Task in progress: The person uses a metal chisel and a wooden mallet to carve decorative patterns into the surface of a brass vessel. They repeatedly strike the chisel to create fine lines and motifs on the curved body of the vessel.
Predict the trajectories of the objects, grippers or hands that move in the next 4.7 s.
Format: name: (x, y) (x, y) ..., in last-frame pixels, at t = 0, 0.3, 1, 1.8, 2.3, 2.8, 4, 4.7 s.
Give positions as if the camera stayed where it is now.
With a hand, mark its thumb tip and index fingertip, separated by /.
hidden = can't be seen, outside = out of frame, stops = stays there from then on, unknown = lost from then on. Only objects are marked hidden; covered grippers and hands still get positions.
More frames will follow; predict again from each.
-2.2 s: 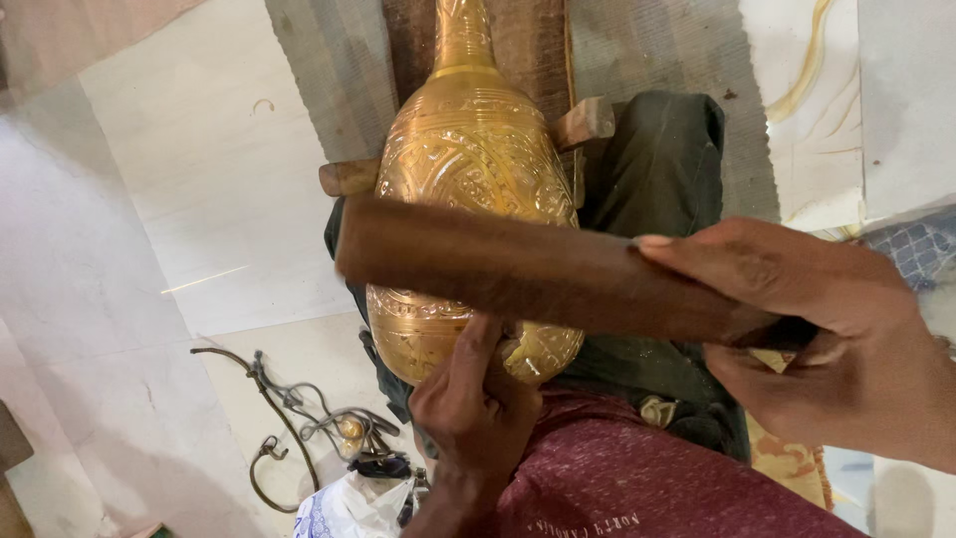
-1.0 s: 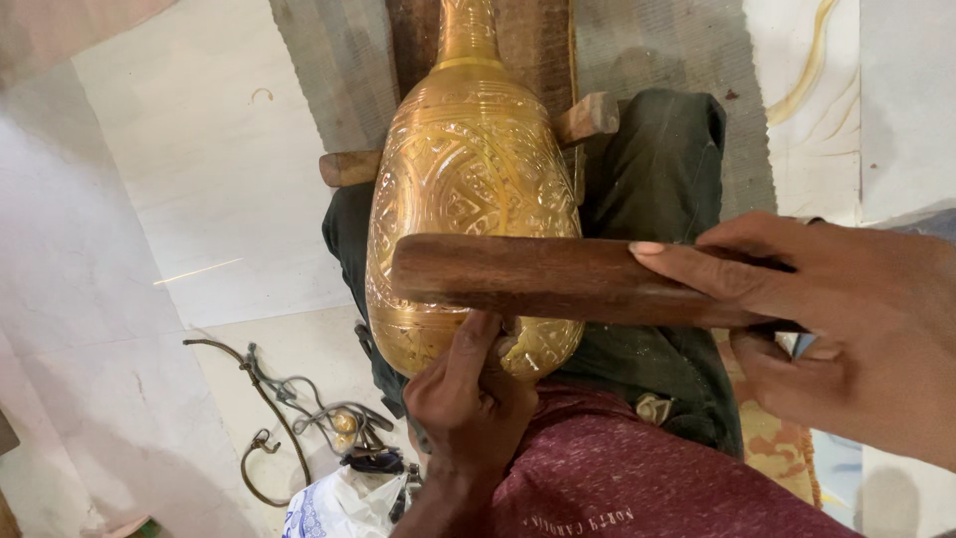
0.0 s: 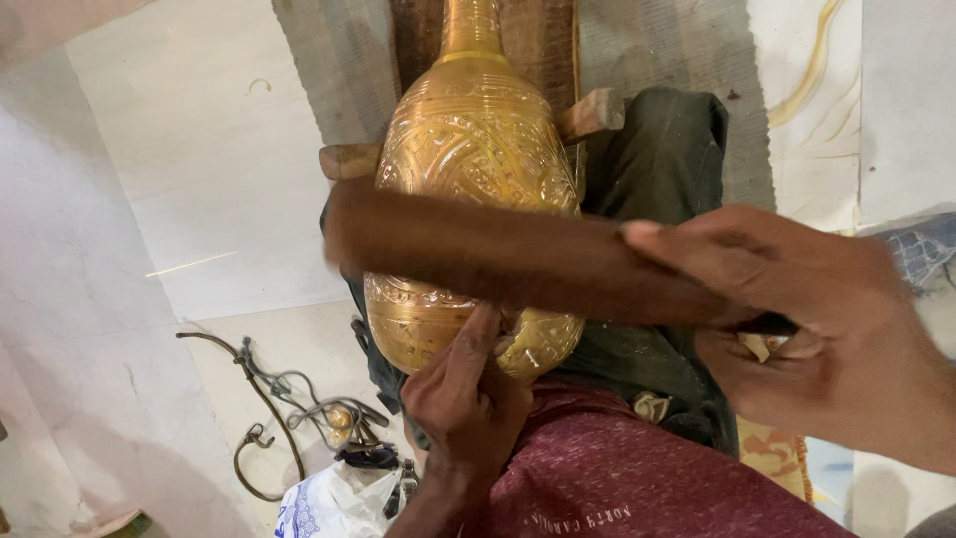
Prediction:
wooden mallet: (560, 266) (567, 285) (562, 285) (590, 288) (623, 277) (652, 293) (706, 279) (724, 295)
metal chisel: (508, 321) (505, 335) (508, 333) (509, 335) (511, 325) (510, 326) (530, 305) (529, 309)
left hand: (482, 357)/(482, 299) (480, 348)/(491, 303) (486, 360)/(490, 316) (491, 347)/(506, 300) (481, 359)/(492, 302) (490, 349)/(495, 291) (500, 358)/(502, 296) (501, 362)/(502, 296)
right hand: (716, 327)/(643, 225) (719, 335)/(631, 245) (710, 345)/(636, 243) (738, 359)/(667, 252) (755, 348)/(702, 233) (790, 362)/(730, 256) (818, 369)/(791, 249) (845, 367)/(809, 273)

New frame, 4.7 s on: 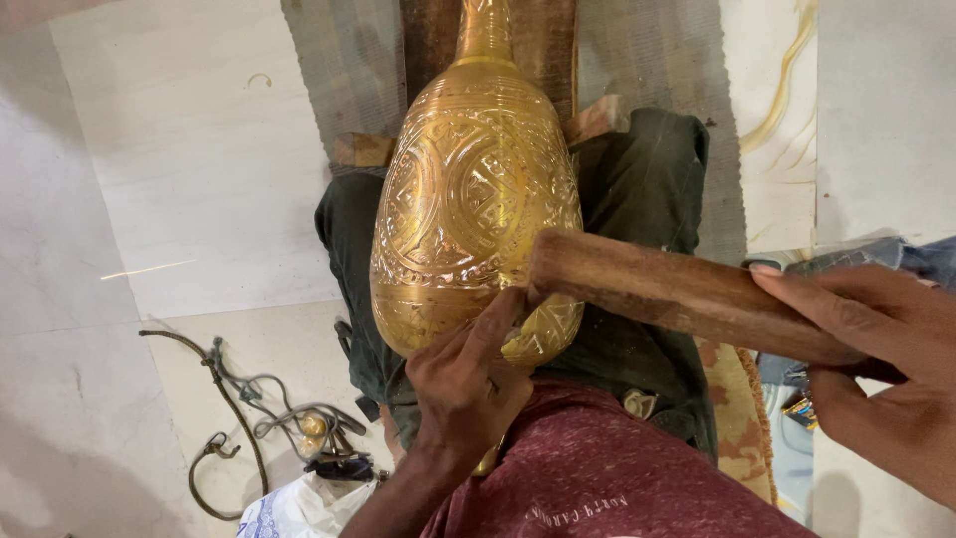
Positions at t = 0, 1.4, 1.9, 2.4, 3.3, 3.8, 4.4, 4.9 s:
wooden mallet: (702, 300) (689, 306) (723, 290) (673, 308) (693, 321) (641, 274) (727, 273) (849, 218)
metal chisel: (527, 303) (526, 309) (518, 306) (507, 311) (469, 315) (512, 305) (523, 309) (524, 319)
left hand: (496, 357)/(504, 288) (498, 357)/(510, 291) (487, 360)/(503, 293) (484, 357)/(490, 288) (473, 314)/(479, 313) (480, 339)/(497, 289) (473, 360)/(500, 299) (479, 355)/(498, 303)
right hand: (809, 366)/(778, 279) (784, 385)/(746, 276) (784, 370)/(779, 258) (758, 386)/(737, 288) (765, 364)/(752, 282) (639, 351)/(659, 314) (786, 332)/(782, 310) (785, 327)/(786, 315)

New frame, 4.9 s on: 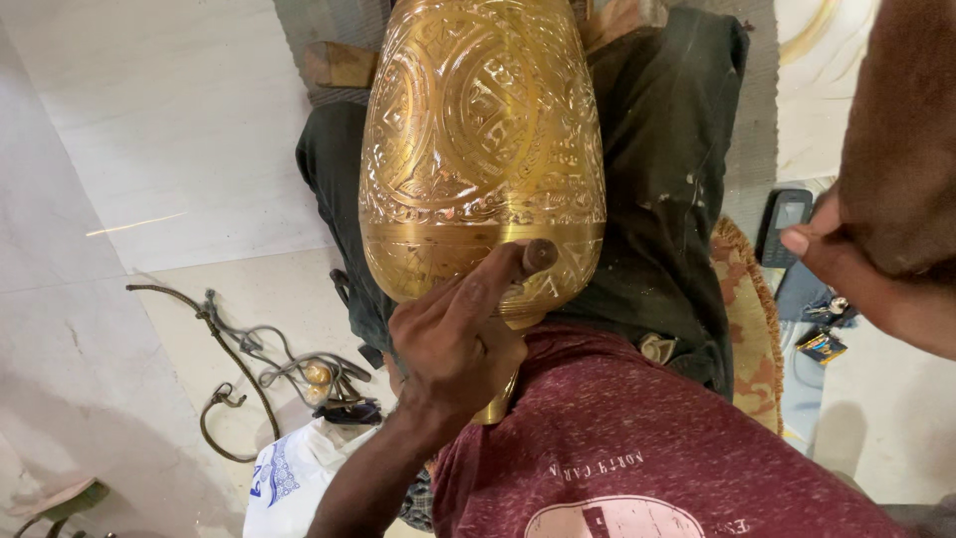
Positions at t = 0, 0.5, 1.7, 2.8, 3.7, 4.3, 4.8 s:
wooden mallet: (904, 134) (896, 129) (770, 246) (710, 215) (948, 172) (736, 225) (793, 211)
metal chisel: (533, 260) (532, 261) (536, 271) (528, 261) (536, 267) (537, 269) (549, 274)
left hand: (485, 300)/(505, 242) (483, 300)/(506, 243) (482, 296)/(508, 253) (490, 299)/(499, 243) (490, 293)/(508, 254) (501, 298)/(511, 261) (500, 301)/(514, 266)
right hand: (814, 261)/(816, 247) (790, 252)/(797, 234) (821, 304)/(799, 257) (839, 289)/(836, 237) (850, 283)/(832, 229) (834, 274)/(834, 223) (842, 258)/(838, 223)

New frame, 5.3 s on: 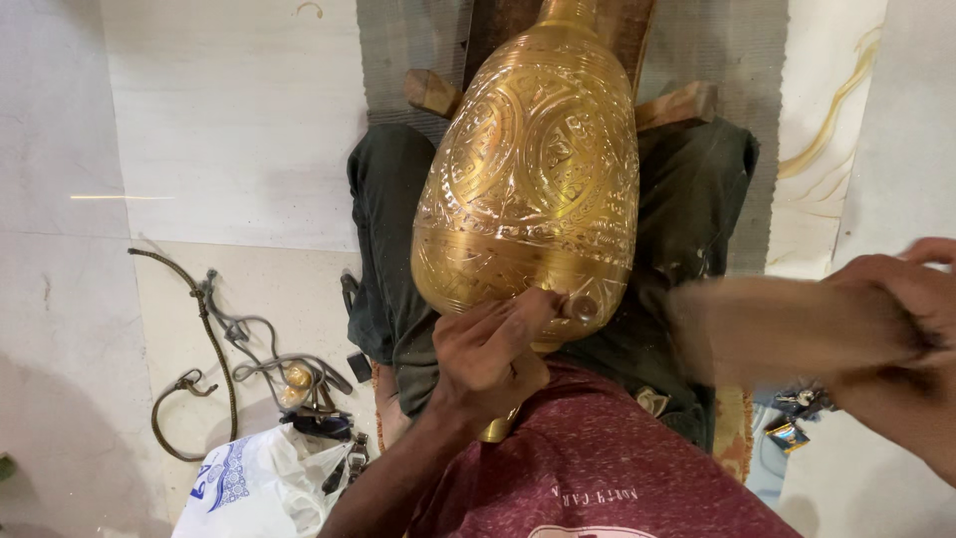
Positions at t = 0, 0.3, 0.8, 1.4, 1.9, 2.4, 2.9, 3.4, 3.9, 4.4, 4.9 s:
wooden mallet: (792, 329) (911, 313) (801, 223) (838, 323) (837, 321) (814, 306) (680, 246) (668, 251) (688, 240) (694, 243) (758, 289)
metal chisel: (575, 308) (580, 316) (495, 312) (341, 249) (363, 254) (343, 240) (354, 244) (339, 278) (348, 252) (369, 238) (470, 227)
left hand: (516, 325)/(545, 298) (518, 326)/(553, 295) (501, 309)/(508, 301) (374, 269)/(338, 240) (389, 272)/(357, 243) (371, 260)/(337, 227) (375, 254)/(354, 231) (369, 288)/(339, 271) (378, 261)/(346, 241) (399, 254)/(368, 226) (498, 272)/(479, 211)
right hand: (801, 348)/(805, 307) (825, 376)/(817, 324) (764, 277)/(791, 272) (773, 319)/(796, 315) (778, 307)/(792, 314) (756, 322)/(771, 313) (632, 284)/(633, 269) (628, 285)/(632, 267) (633, 280)/(643, 258) (643, 272)/(652, 252) (642, 351)/(680, 331)

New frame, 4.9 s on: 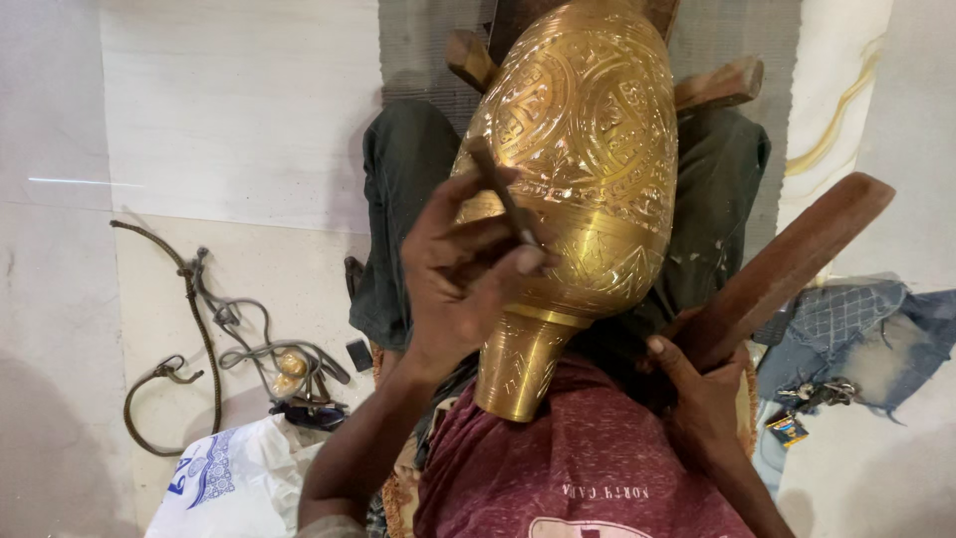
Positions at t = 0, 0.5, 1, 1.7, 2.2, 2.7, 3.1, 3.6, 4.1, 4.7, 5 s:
wooden mallet: (769, 281) (731, 302) (780, 283) (862, 347) (868, 359) (878, 425) (833, 343) (895, 387) (873, 432) (887, 396) (894, 433)
metal chisel: (505, 197) (638, 238) (672, 305) (673, 321) (677, 325) (675, 326) (684, 324) stops
left hand: (531, 246)/(515, 182) (583, 287)/(645, 219) (589, 266)/(673, 284) (636, 317)/(673, 321) (648, 312)/(668, 320) (649, 314)/(672, 319) (644, 312)/(653, 315) (647, 308)/(648, 310) (649, 311)/(653, 311) (633, 300)/(640, 301) (654, 311)/(662, 311)
right hand: (653, 342)/(689, 323) (646, 358)/(669, 344) (693, 354)/(717, 360) (785, 367)/(791, 376) (761, 375)/(781, 383) (746, 379)/(761, 394) (747, 376)/(787, 383) (782, 380)/(783, 389) (755, 375)/(799, 383) (751, 380)/(752, 376) (765, 382)/(773, 359)

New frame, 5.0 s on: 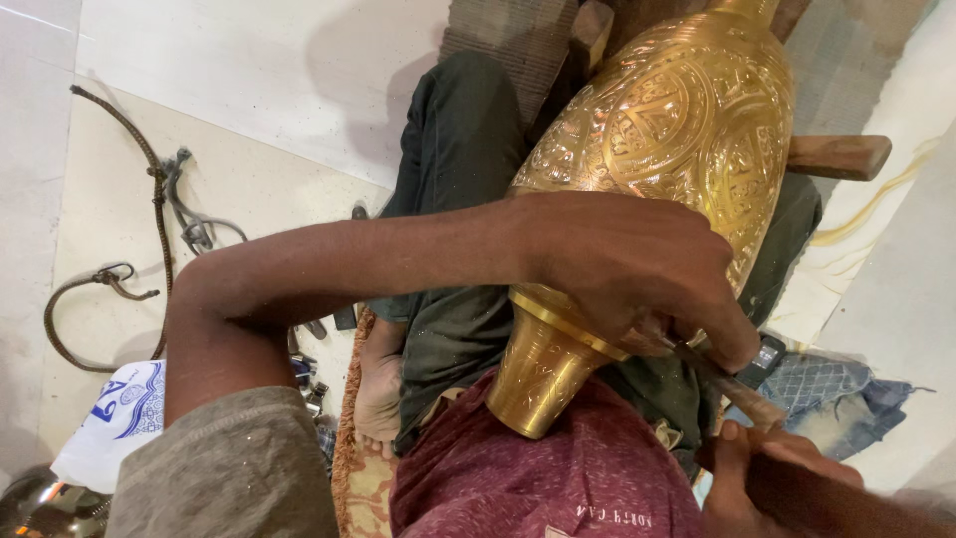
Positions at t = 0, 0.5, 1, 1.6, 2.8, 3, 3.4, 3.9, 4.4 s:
wooden mallet: (836, 505) (852, 484) (824, 503) (823, 503) (822, 449) (830, 467) (829, 494) (859, 488) (848, 502)
metal chisel: (729, 387) (730, 386) (725, 386) (725, 382) (724, 380) (727, 371) stops
left hand: (697, 364)/(707, 367) (708, 357)/(718, 371) (701, 358)/(706, 369) (679, 352)/(703, 360) (696, 352)/(724, 370) (679, 346)/(706, 351) (680, 340)/(719, 357) (688, 354)/(713, 359) (684, 354)/(709, 358)
right hand: (734, 431)/(745, 412) (742, 435)/(754, 420) (742, 434)/(754, 424) (737, 438)/(749, 445) (752, 445)/(753, 461) (745, 434)/(755, 453) (741, 434)/(783, 414) (752, 438)/(770, 435) (764, 444)/(774, 468)

